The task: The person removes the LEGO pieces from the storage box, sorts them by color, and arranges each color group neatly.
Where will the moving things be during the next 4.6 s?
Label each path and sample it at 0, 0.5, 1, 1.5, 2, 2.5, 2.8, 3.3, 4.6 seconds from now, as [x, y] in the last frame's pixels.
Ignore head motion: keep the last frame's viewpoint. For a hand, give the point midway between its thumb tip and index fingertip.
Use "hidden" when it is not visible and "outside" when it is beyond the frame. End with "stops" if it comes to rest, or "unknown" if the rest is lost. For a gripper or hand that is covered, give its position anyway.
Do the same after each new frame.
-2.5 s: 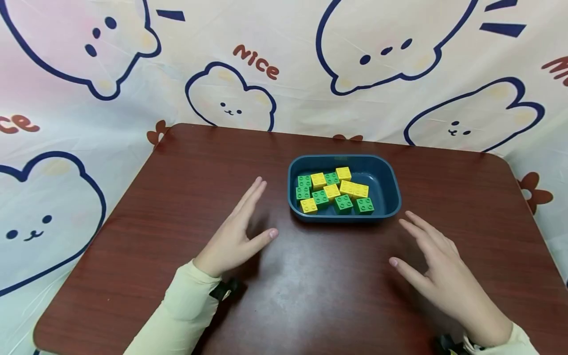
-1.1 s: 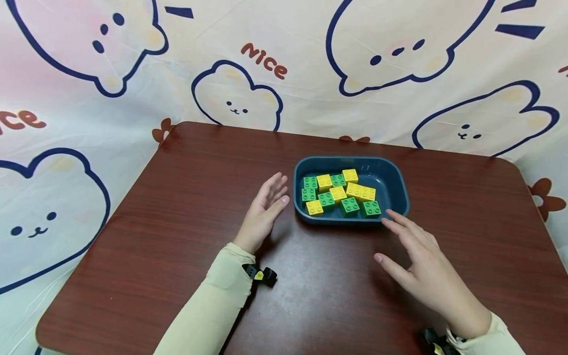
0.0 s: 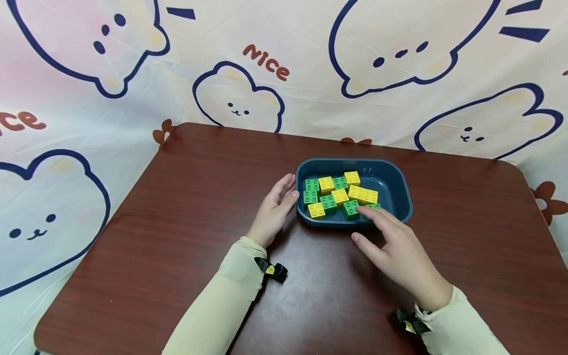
right hand: [349, 222] [345, 215] [336, 206] [326, 198] [321, 194] [316, 186] [314, 185] stops

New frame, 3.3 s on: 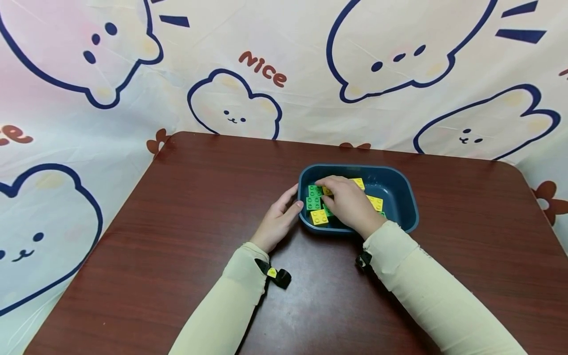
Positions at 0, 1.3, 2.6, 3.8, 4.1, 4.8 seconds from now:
green square LEGO brick: [314, 191] [314, 189] [317, 188] [320, 188] [321, 188] [326, 191]

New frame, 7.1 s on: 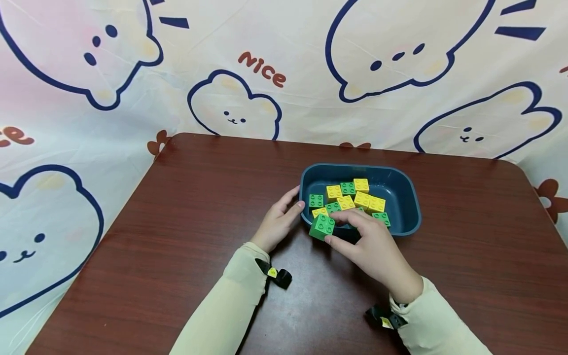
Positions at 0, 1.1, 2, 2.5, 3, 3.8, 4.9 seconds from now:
green square LEGO brick: [322, 228] [310, 254] stops
right hand: [321, 228] [307, 256] [307, 258] [307, 259] [306, 259] [305, 259] [306, 253]

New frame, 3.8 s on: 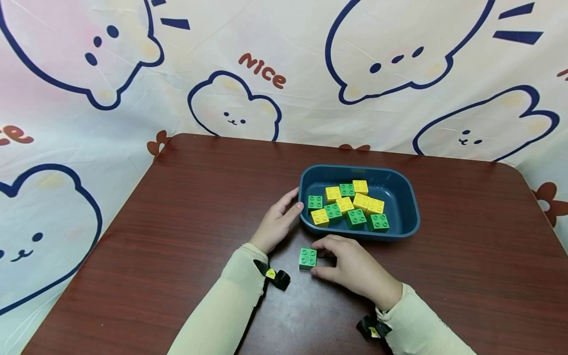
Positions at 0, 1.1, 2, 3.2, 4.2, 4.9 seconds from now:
right hand: [304, 260] [305, 254] [309, 245] [325, 229] [341, 217] [349, 213]

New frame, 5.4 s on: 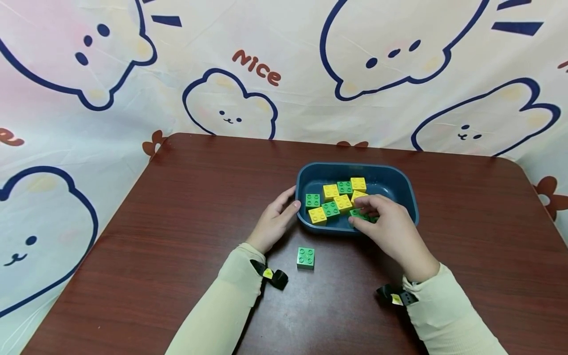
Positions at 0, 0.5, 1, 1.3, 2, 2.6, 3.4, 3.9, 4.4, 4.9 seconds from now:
right hand: [347, 212] [336, 212] [327, 209] [327, 209] [326, 212] [325, 214] [325, 210] [329, 207] [335, 208] [336, 217]

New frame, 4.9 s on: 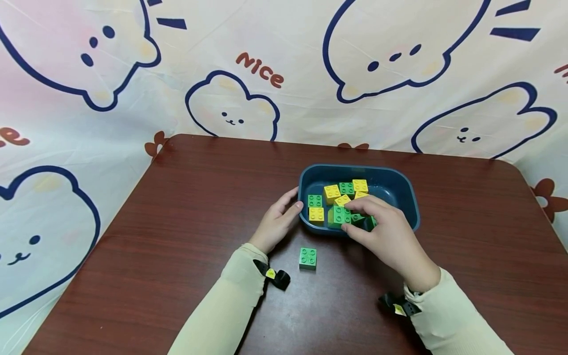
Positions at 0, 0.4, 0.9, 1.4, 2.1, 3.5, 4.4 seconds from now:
green square LEGO brick: [340, 217] [341, 223] [339, 233] [338, 240] [333, 251] [326, 260] [325, 260]
right hand: [338, 218] [340, 224] [338, 233] [337, 240] [329, 251] [321, 262] [320, 262]

